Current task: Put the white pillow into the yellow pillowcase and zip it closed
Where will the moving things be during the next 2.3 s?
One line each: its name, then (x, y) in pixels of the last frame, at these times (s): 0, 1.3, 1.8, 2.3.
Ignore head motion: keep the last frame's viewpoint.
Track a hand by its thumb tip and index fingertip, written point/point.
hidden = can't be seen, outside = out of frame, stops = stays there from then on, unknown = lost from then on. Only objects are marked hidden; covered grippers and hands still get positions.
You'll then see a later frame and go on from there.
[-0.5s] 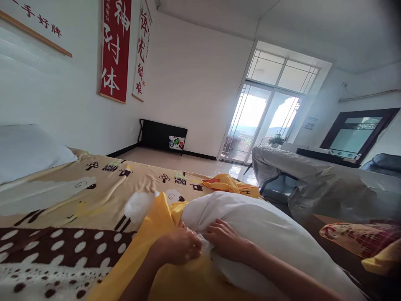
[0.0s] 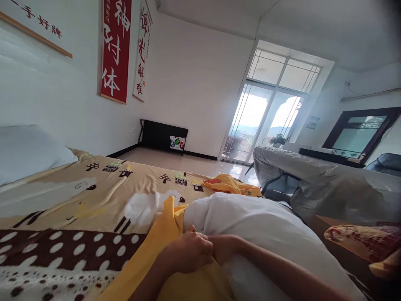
white pillow: hidden hidden (271, 243) (290, 265)
yellow pillowcase: (164, 259) (168, 245) (171, 255) (185, 280)
left hand: (210, 257)/(205, 263) (201, 232)/(205, 232) (191, 220)/(192, 218) (218, 268)/(212, 267)

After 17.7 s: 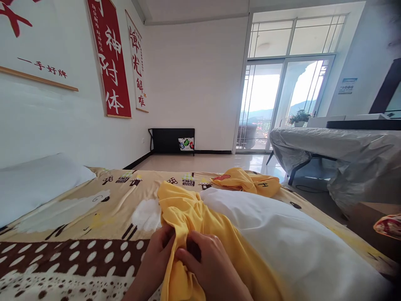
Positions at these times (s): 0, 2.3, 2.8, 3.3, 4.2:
yellow pillowcase: (200, 234) (195, 239) (197, 243) stops
right hand: (175, 249)/(188, 258) (173, 240)/(187, 246) (187, 221)/(189, 232) (183, 239)/(185, 248) (182, 225)/(189, 235)

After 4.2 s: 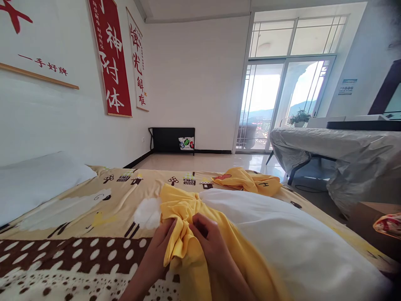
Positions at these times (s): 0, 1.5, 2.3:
yellow pillowcase: (200, 241) (205, 233) (204, 233)
left hand: (183, 222)/(185, 226) (192, 232)/(192, 238) (191, 238)/(188, 240)
right hand: (187, 223)/(194, 233) (191, 243)/(191, 254) (186, 237)/(192, 247)

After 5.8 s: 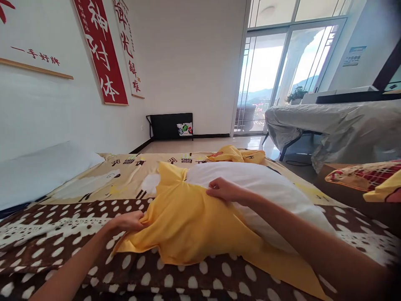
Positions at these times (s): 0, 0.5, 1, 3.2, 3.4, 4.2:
yellow pillowcase: (197, 224) (196, 214) (196, 214) (188, 205) stops
left hand: (145, 230)/(148, 227) (147, 194)/(146, 193) (148, 209)/(147, 207) unknown
right hand: (207, 190)/(216, 192) (213, 190)/(218, 190) (204, 178)/(206, 180) (143, 228)/(143, 227) (142, 228)/(143, 229) (148, 230)/(146, 230)

